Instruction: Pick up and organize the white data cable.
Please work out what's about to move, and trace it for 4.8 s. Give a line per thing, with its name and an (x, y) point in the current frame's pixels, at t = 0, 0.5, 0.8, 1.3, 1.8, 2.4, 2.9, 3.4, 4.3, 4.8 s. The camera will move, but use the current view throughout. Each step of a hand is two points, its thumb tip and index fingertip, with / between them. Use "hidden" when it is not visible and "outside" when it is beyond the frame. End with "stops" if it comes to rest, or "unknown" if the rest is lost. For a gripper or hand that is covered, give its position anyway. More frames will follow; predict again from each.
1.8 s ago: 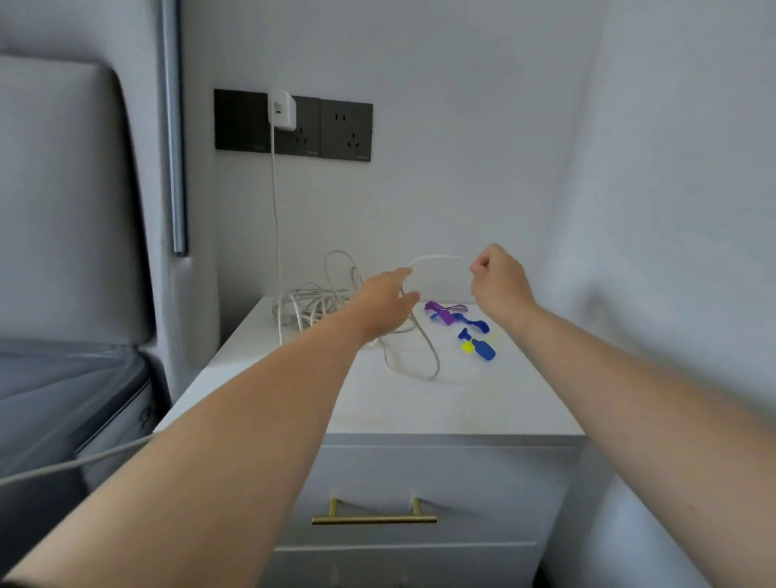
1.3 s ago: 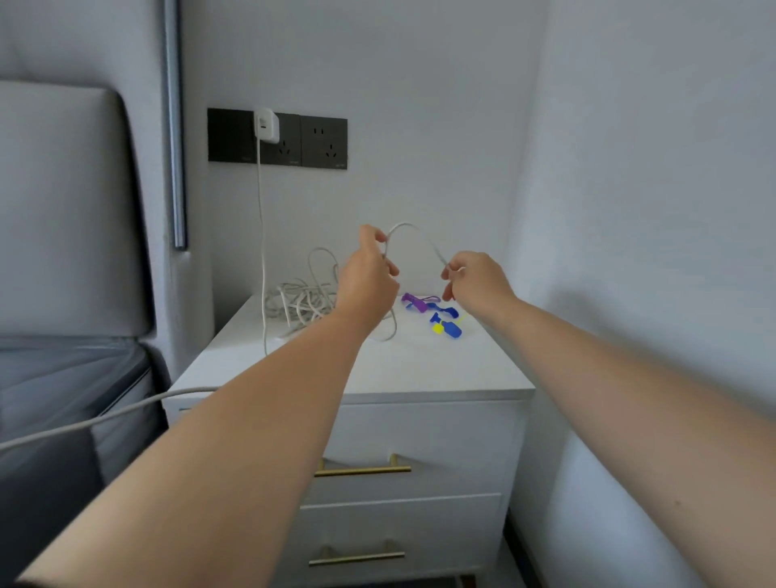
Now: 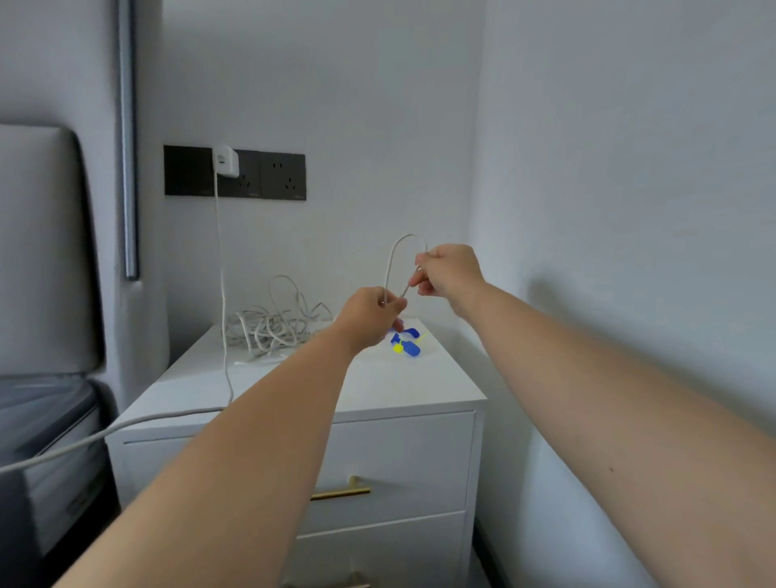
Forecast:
white data cable: (388, 281) (403, 296) (396, 294) (377, 294) (367, 290) (336, 296) (330, 326) (333, 321) (339, 319) (330, 312)
left hand: (400, 298)/(400, 310) (384, 311)/(391, 328) (389, 309)/(390, 330) (367, 302)/(363, 324) (341, 306)/(329, 323) (312, 263)/(313, 262) (324, 289)/(336, 287) (328, 284)/(338, 280) (328, 291)/(334, 286) (324, 291)/(330, 306)
right hand: (422, 258)/(418, 269) (409, 271)/(403, 273) (408, 267)/(407, 268) (379, 280)/(379, 282) (410, 242)/(405, 242) (385, 265)/(380, 265) (357, 304)/(351, 307) (345, 313)/(341, 315) (340, 318)/(329, 325) (359, 306)/(356, 302)

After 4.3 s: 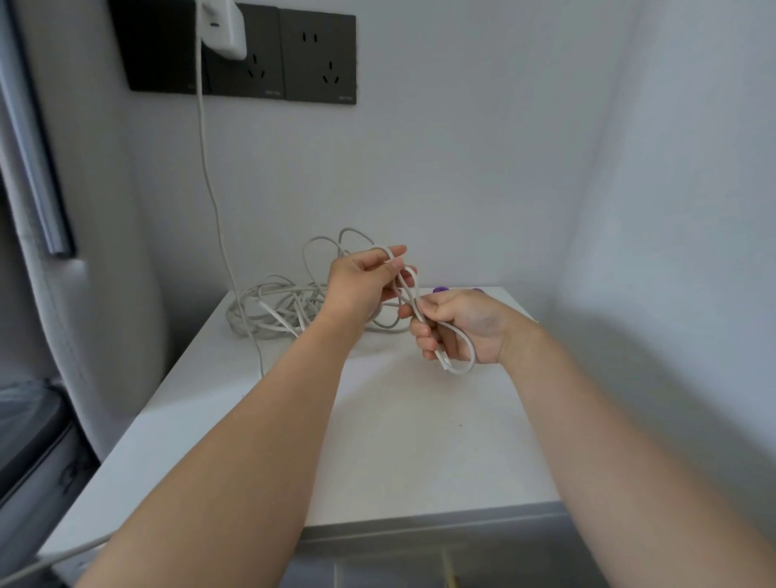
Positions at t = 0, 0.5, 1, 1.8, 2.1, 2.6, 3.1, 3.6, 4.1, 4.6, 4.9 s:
white data cable: (410, 303) (397, 292) (390, 290) (393, 284) (399, 275) (438, 300) (448, 294) stops
left hand: (395, 260)/(403, 251) (388, 259)/(398, 284) (379, 245)/(386, 231) (379, 276)/(382, 287) (390, 271)/(394, 280) (423, 303)/(423, 314) (440, 307)/(427, 305) (453, 311)/(452, 331) (440, 309)/(444, 330) (435, 312)/(434, 332) (440, 304)/(428, 325)
right hand: (413, 305)/(399, 318) (443, 286)/(443, 284) (446, 281)/(451, 280) (478, 258)/(480, 254) (466, 269)/(462, 265) (457, 276)/(454, 270) (465, 269)/(462, 264) (467, 268)/(464, 261) (460, 275)/(455, 249) (457, 263)/(446, 249) (466, 265)/(462, 260)

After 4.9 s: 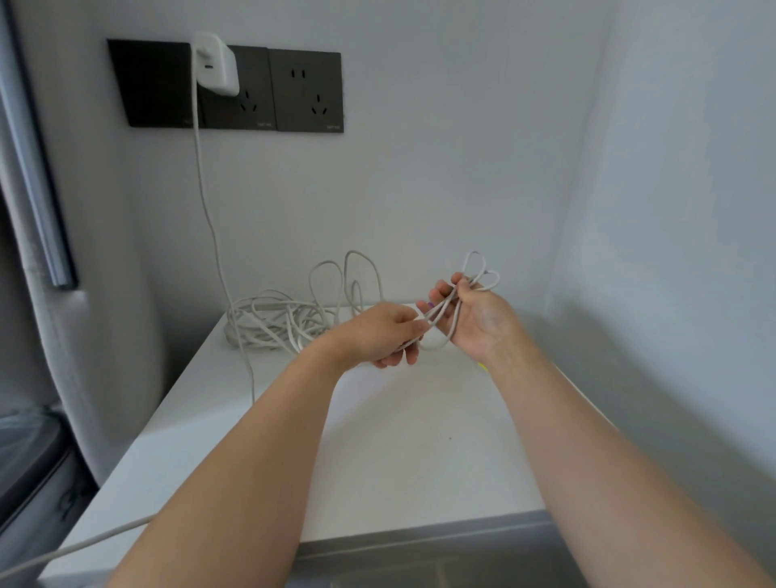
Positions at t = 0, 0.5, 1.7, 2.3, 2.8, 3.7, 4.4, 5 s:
white data cable: (436, 315) (434, 329) (401, 310) (401, 313) (403, 330) (424, 333) (419, 325) (418, 323)
left hand: (429, 320)/(418, 340) (430, 353)/(402, 346) (358, 263)/(371, 255) (357, 271)/(360, 268) (374, 285)/(381, 279) (390, 285)/(400, 286) (400, 285)/(412, 278) (396, 293)/(412, 284)
right hand: (454, 280)/(449, 276) (469, 280)/(469, 277) (450, 282)/(451, 279) (457, 281)/(454, 281) (432, 303)/(432, 305) (413, 319)/(410, 323) (409, 321)/(398, 329) (408, 324)/(399, 336)

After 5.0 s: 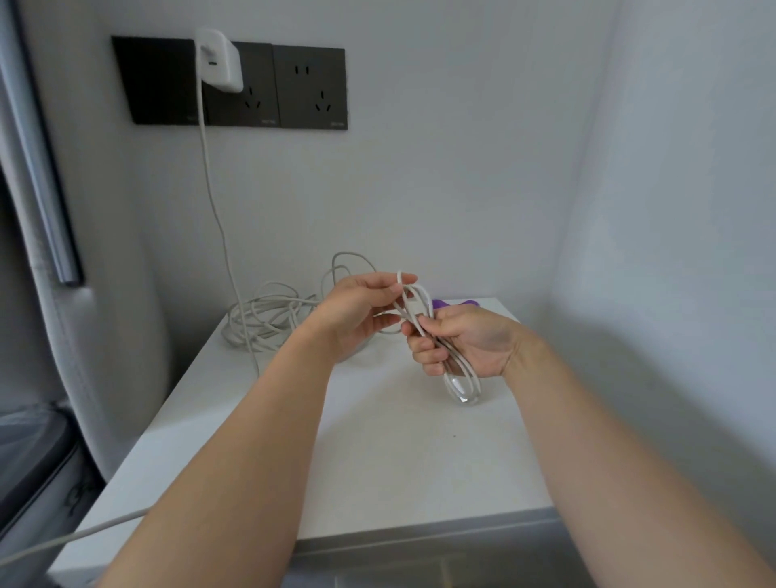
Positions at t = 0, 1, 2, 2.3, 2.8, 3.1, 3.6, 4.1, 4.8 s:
white data cable: (422, 320) (423, 299) (473, 295) (464, 306) (455, 308) (455, 308) (455, 312) (453, 314) (454, 322)
left hand: (400, 291)/(416, 282) (383, 311)/(409, 268) (386, 285)/(397, 294) (383, 282)/(395, 289) (404, 297)/(414, 307) (418, 306)/(419, 322) (441, 317)/(437, 343) (445, 336)/(441, 356) (429, 348)/(424, 348)
right hand: (413, 321)/(403, 333) (424, 313)/(435, 323) (469, 268)/(477, 268) (453, 283)/(451, 283) (451, 285)/(446, 287) (453, 284)/(449, 285) (460, 278)/(455, 277) (458, 287)/(440, 269) (467, 278)/(471, 275)

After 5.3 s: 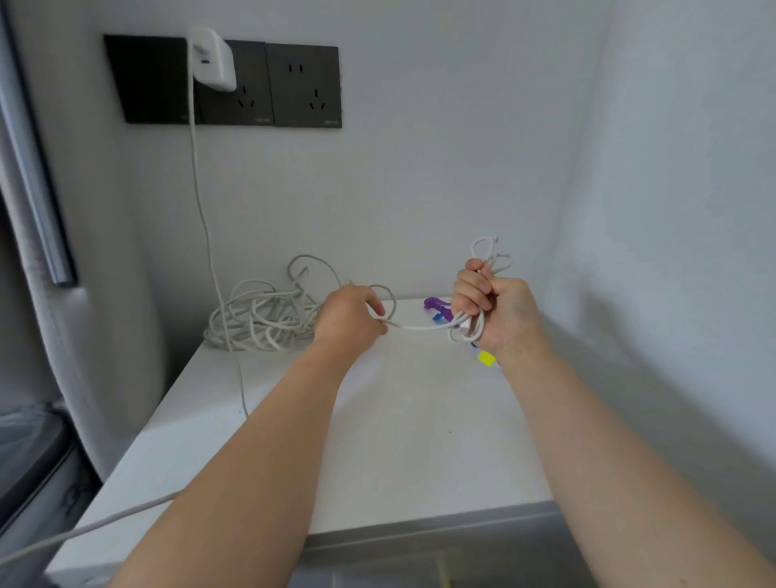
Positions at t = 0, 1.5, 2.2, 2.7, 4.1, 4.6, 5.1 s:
white data cable: (461, 321) (451, 325) (441, 329) (437, 326) (444, 305) (470, 290) (478, 288)
left hand: (386, 323)/(382, 312) (374, 288)/(388, 282) (383, 284)/(400, 278) (389, 287)/(404, 275) (380, 275)/(392, 271) (320, 289)/(335, 274) (380, 284)/(383, 302)
right hand: (467, 275)/(476, 267) (436, 310)/(438, 314) (427, 315)/(426, 318) (420, 312)/(416, 319) (429, 305)/(429, 311) (443, 281)/(443, 283) (470, 269)/(470, 269)

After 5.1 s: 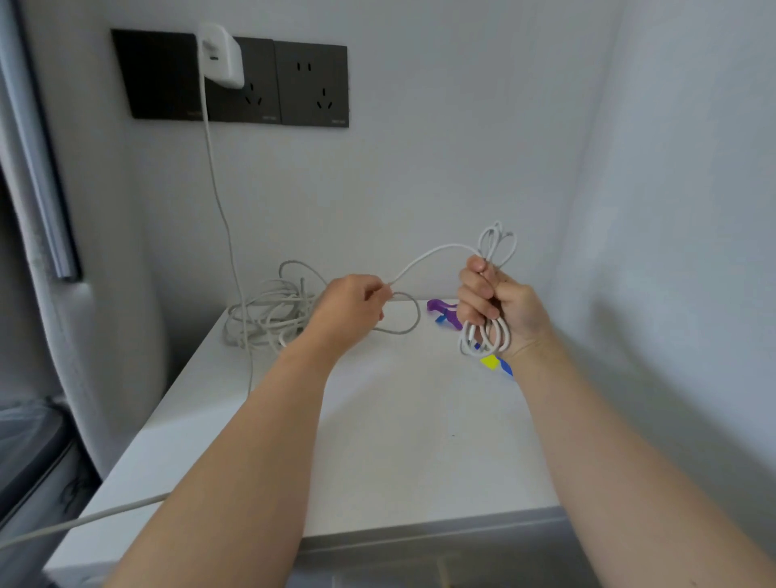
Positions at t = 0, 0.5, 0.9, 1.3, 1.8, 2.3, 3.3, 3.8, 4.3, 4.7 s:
white data cable: (483, 291) (485, 292) (470, 301) (460, 304) (458, 306) (451, 309) (446, 309) (442, 316) (467, 321) (477, 313)
left hand: (384, 285)/(387, 303) (384, 291)/(387, 310) (379, 289)/(392, 302) (398, 300)/(406, 317) (411, 310)/(416, 328) (445, 331)/(413, 347) (442, 353)/(405, 346) (432, 341)/(409, 348) (380, 329)/(388, 310) (388, 333)/(398, 297)
right hand: (477, 271)/(476, 271) (485, 269)/(484, 268) (456, 273)/(461, 276) (454, 284)/(451, 281) (452, 284)/(448, 281) (450, 283)/(447, 284) (449, 280)/(448, 273) (450, 284)/(451, 277) (471, 279)/(476, 261) (485, 274)/(494, 255)

